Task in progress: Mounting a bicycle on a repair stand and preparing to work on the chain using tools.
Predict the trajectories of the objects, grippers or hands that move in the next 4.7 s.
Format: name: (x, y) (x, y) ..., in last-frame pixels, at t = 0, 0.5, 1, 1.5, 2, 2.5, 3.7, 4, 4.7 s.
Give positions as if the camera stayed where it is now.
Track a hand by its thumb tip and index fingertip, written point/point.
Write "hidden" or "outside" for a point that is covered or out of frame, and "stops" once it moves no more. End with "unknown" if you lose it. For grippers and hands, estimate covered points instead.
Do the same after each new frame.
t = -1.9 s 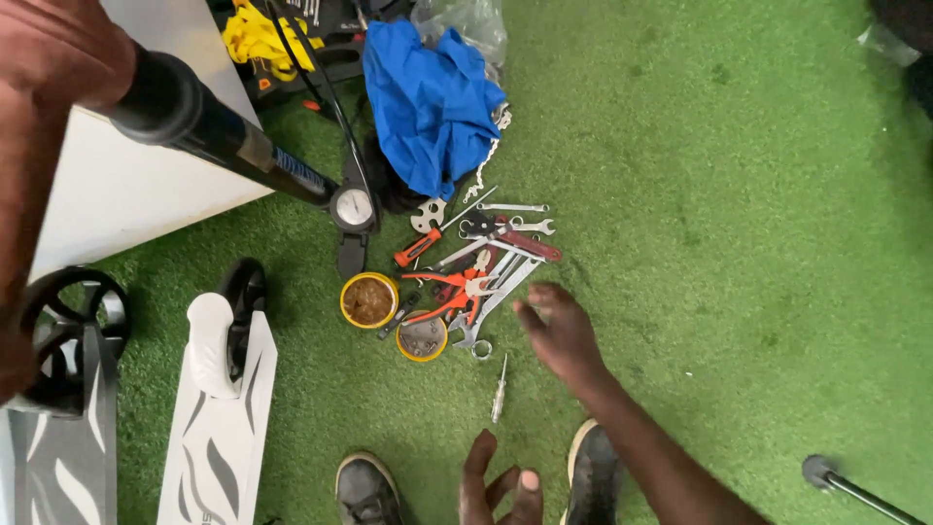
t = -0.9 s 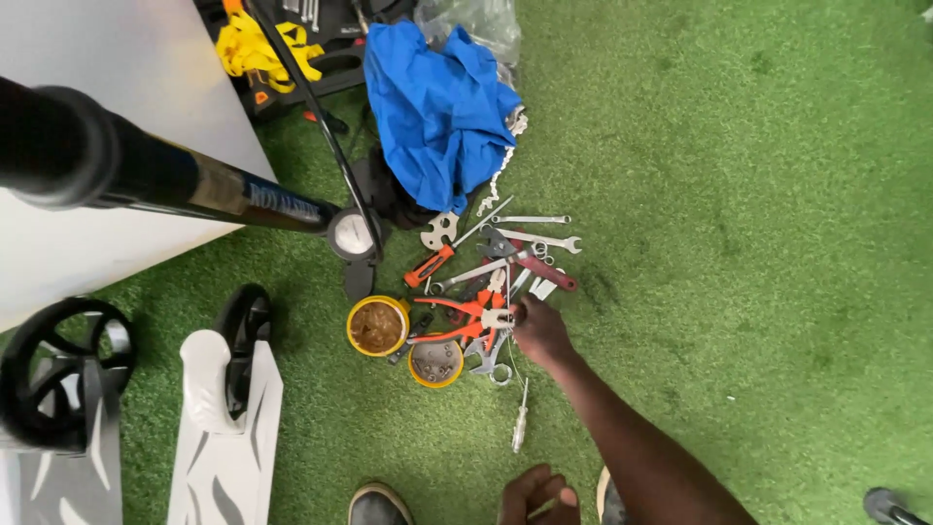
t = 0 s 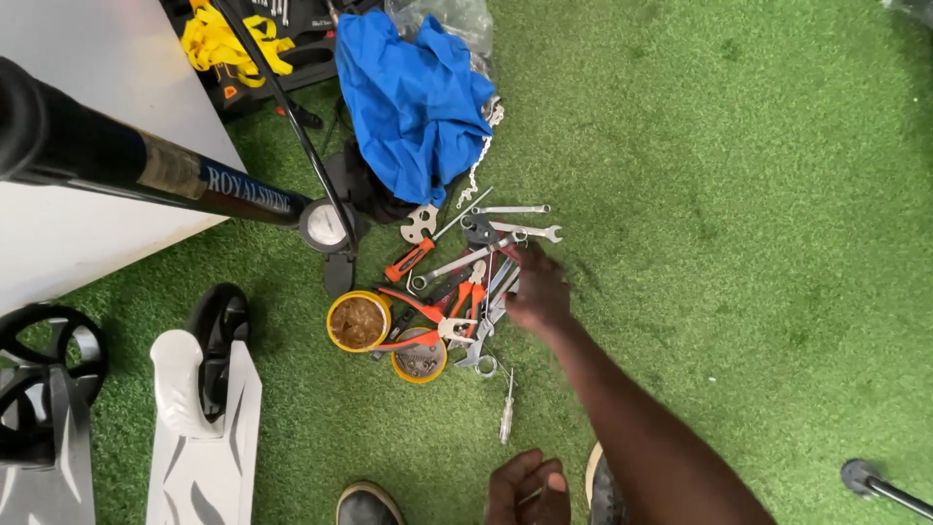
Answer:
small silver offset ring wrench: (512, 209) (512, 209) (502, 220) (561, 411) (552, 458) (563, 460) (562, 454) (533, 351) (560, 215)
red-handled pedal wrench: (506, 246) (499, 362) (508, 357) stops
right hand: (501, 295)/(512, 245) (498, 313)/(509, 324) (486, 254)/(504, 223) (567, 416)/(588, 373) (589, 427)/(570, 451) (548, 465)/(532, 448) (566, 434)/(534, 444) (519, 332)/(518, 344) (543, 221)/(546, 233)

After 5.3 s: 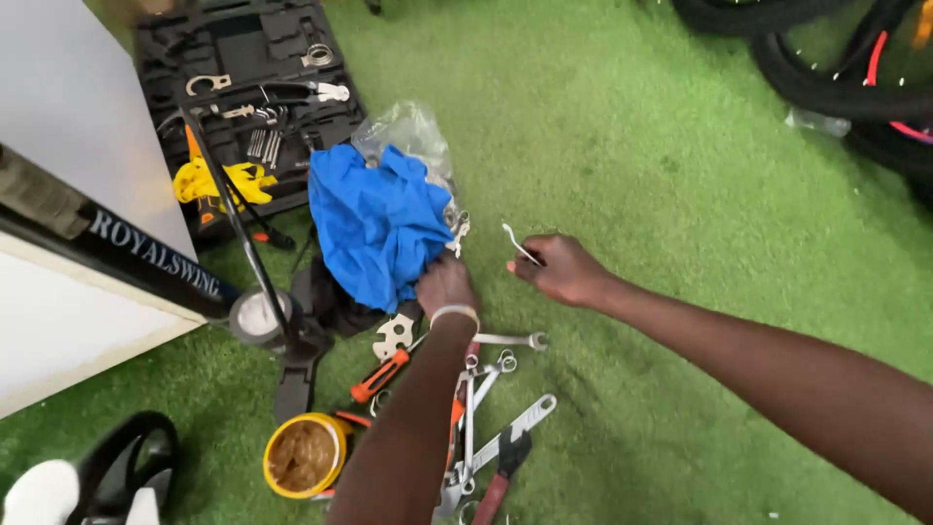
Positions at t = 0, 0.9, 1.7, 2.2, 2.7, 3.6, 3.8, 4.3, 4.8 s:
small silver offset ring wrench: (526, 252) (564, 472) stops
black-handled chain whip wrench: (397, 332) (549, 236) (573, 376) (529, 365) stops
blue cloth: (376, 222) (376, 222) (383, 218) (331, 260) (326, 257) (326, 257) (326, 257) (287, 234) (321, 253)
large clear plastic parts bag: (405, 139) (405, 139) (405, 139) (404, 155) (414, 190) (459, 242) (457, 260) (479, 229) (511, 225)
left hand: (450, 269)/(451, 270) (543, 137)/(528, 153) (397, 256)/(426, 187) (355, 259)/(343, 257) (431, 189)/(420, 210) (429, 260)/(433, 254) (418, 286)/(418, 264) (308, 276)/(272, 223) (447, 201)/(454, 200)
right hand: (518, 270)/(522, 275) (517, 225)/(517, 218) (513, 371)/(520, 359) (411, 187)/(416, 123) (433, 216)/(432, 215) (420, 260)/(422, 262) (429, 275)/(431, 273) (446, 231)/(445, 238) (502, 236)/(494, 197)

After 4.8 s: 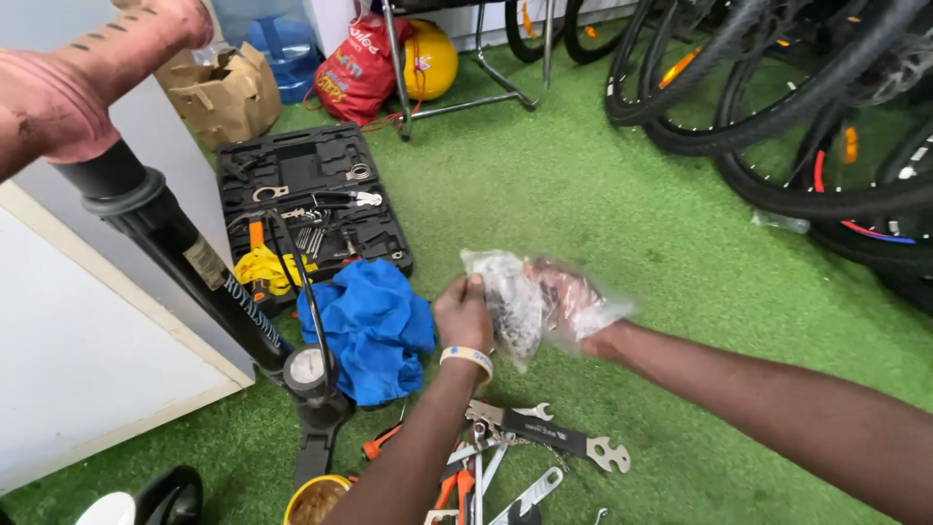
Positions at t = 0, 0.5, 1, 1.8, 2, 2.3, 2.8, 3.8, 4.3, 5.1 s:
large clear plastic parts bag: (528, 303) (526, 291) (564, 275) (552, 301) (551, 348) (558, 384) (607, 443) (593, 431) (613, 431) (592, 427)
left hand: (475, 282)/(480, 282) (443, 238)/(448, 236) (503, 212)/(518, 192) (444, 270)/(443, 271) (443, 296)/(440, 298) (486, 342)/(492, 328) (559, 381)/(586, 397) (533, 401)/(561, 413) (571, 418)/(565, 403) (520, 387)/(564, 388)
right hand: (524, 304)/(515, 276) (544, 308)/(538, 282) (549, 312)/(546, 280) (563, 321)/(561, 295) (595, 350)/(596, 353) (617, 333)/(606, 332) (630, 363)/(628, 362) (672, 426)/(617, 425) (635, 432)/(639, 449) (619, 363)/(615, 376)

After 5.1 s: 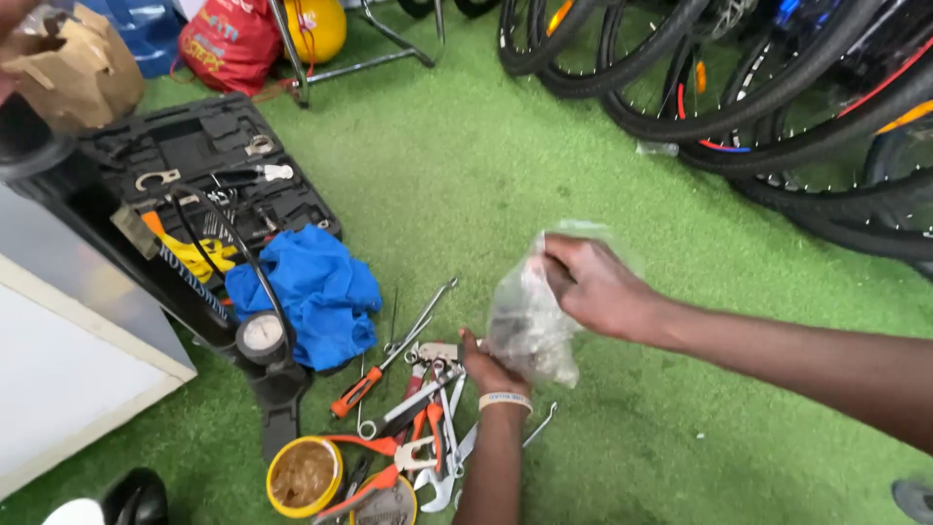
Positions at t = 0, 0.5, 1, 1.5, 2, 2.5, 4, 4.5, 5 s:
large clear plastic parts bag: (534, 314) (567, 319) (567, 318) (567, 344) (511, 312) (566, 383) (519, 365) (526, 334) (526, 334)
small clear plastic wrapper: hidden hidden hidden hidden hidden (625, 239) (437, 322) (422, 324) (422, 324)
silver bicycle chain: hidden hidden hidden hidden hidden (571, 404) (589, 371) (615, 317) (647, 253)
left hand: (463, 323)/(502, 316) (513, 319)/(541, 309) (517, 306)/(528, 301) (520, 317)/(524, 316) (458, 309)/(467, 320) (491, 339)/(483, 342) (439, 349)/(430, 356) (558, 309)/(523, 258) (594, 269)/(601, 279)
right hand: (546, 272)/(544, 284) (559, 303)/(560, 324) (546, 325)/(532, 302) (562, 341)/(557, 330) (569, 297)/(571, 296) (602, 156)/(611, 158) (615, 337)/(605, 334) unknown

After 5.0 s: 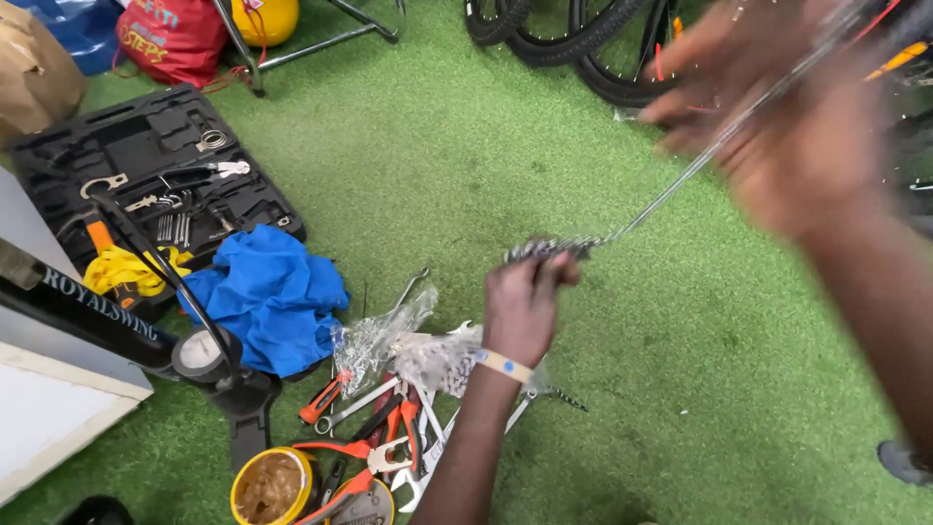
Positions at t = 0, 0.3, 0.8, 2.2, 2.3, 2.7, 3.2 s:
large clear plastic parts bag: (440, 360) (440, 360) (474, 356) (309, 275) stops
silver bicycle chain: (620, 233) (612, 275) (775, 298) (578, 293) (588, 269) (418, 246) (312, 262)
left hand: (563, 256)/(573, 264) (608, 245)/(602, 239) (487, 363)/(497, 333) (542, 271)/(592, 311) (556, 288)/(572, 314) (432, 198)/(451, 219) (313, 193)/(340, 211)
right hand: (765, 66)/(701, 71) (629, 244)/(600, 255) (841, 234)/(851, 255) (589, 273)/(570, 247) (596, 269)/(580, 240) (505, 344)/(492, 321) (335, 420)/(313, 416)

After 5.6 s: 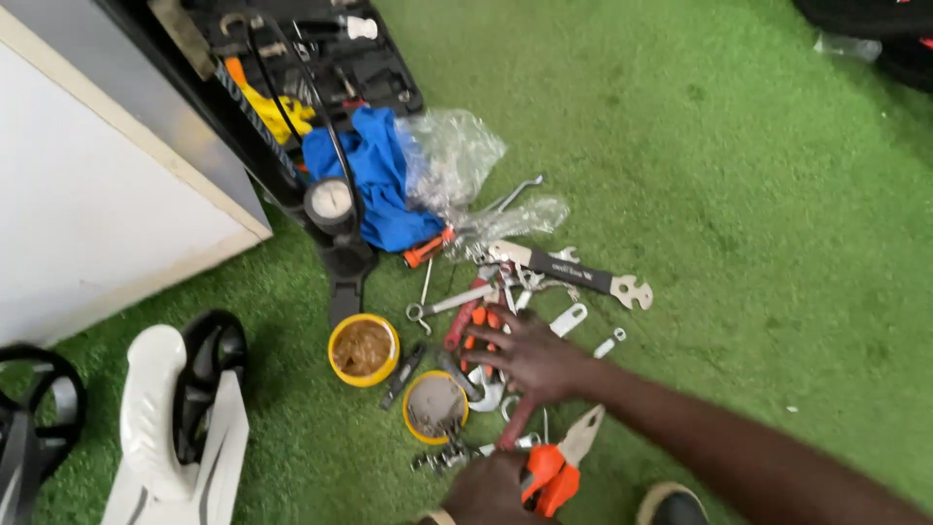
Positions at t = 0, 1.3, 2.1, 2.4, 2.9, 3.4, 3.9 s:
orange-handled cable cutters: (483, 327) (521, 304) hidden hidden hidden hidden hidden
left hand: (543, 515)/(536, 489) (528, 482)/(528, 488) unknown
right hand: (515, 442)/(463, 359) (537, 291)/(530, 261) outside unknown

